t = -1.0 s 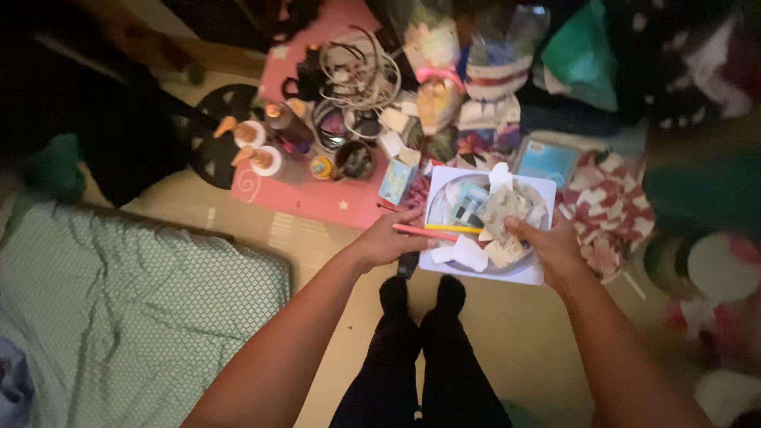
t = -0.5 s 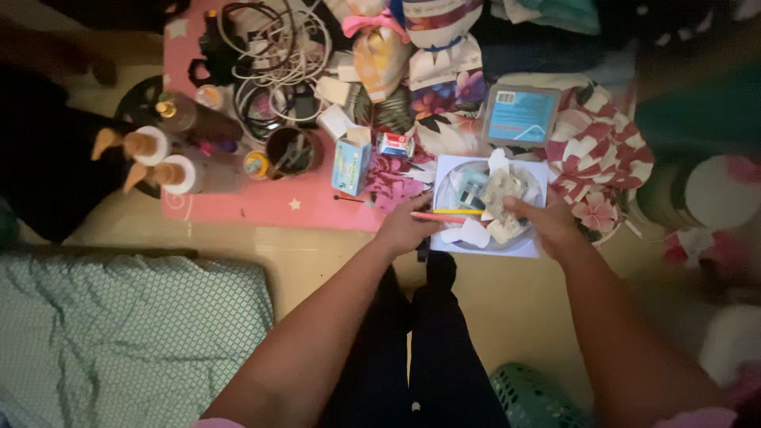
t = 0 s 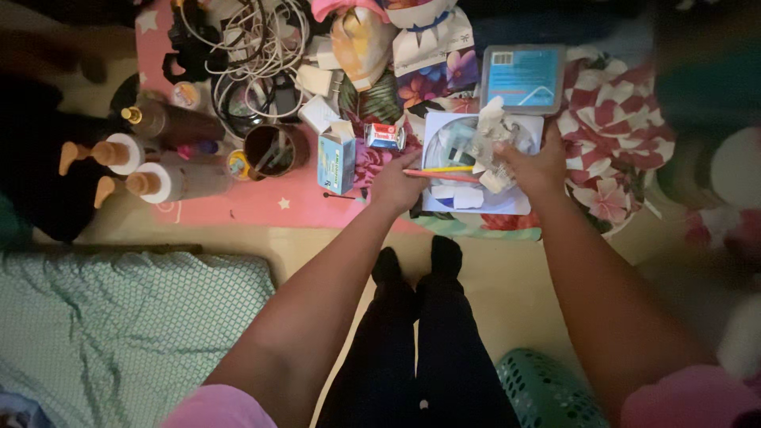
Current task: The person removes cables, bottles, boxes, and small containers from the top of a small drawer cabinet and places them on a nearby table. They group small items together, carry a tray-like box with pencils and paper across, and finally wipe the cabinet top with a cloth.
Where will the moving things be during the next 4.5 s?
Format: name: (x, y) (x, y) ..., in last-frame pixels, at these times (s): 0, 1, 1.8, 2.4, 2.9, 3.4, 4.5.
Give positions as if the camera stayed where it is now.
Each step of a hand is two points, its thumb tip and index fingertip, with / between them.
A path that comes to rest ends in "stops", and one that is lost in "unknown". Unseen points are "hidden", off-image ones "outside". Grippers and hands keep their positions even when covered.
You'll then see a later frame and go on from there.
small black bundle: (415, 207) (457, 194) (501, 154) (508, 189) (508, 189) hidden hidden
left hand: (429, 183)/(418, 153) (452, 162)/(450, 154) (458, 158)/(465, 151) (452, 189)/(478, 151) (430, 185)/(466, 130) (743, 179)/outside unknown
right hand: (498, 148)/(534, 117) (519, 168)/(531, 136) (486, 173)/(520, 129) (481, 200)/(519, 144) (565, 180)/(614, 149) outside unknown

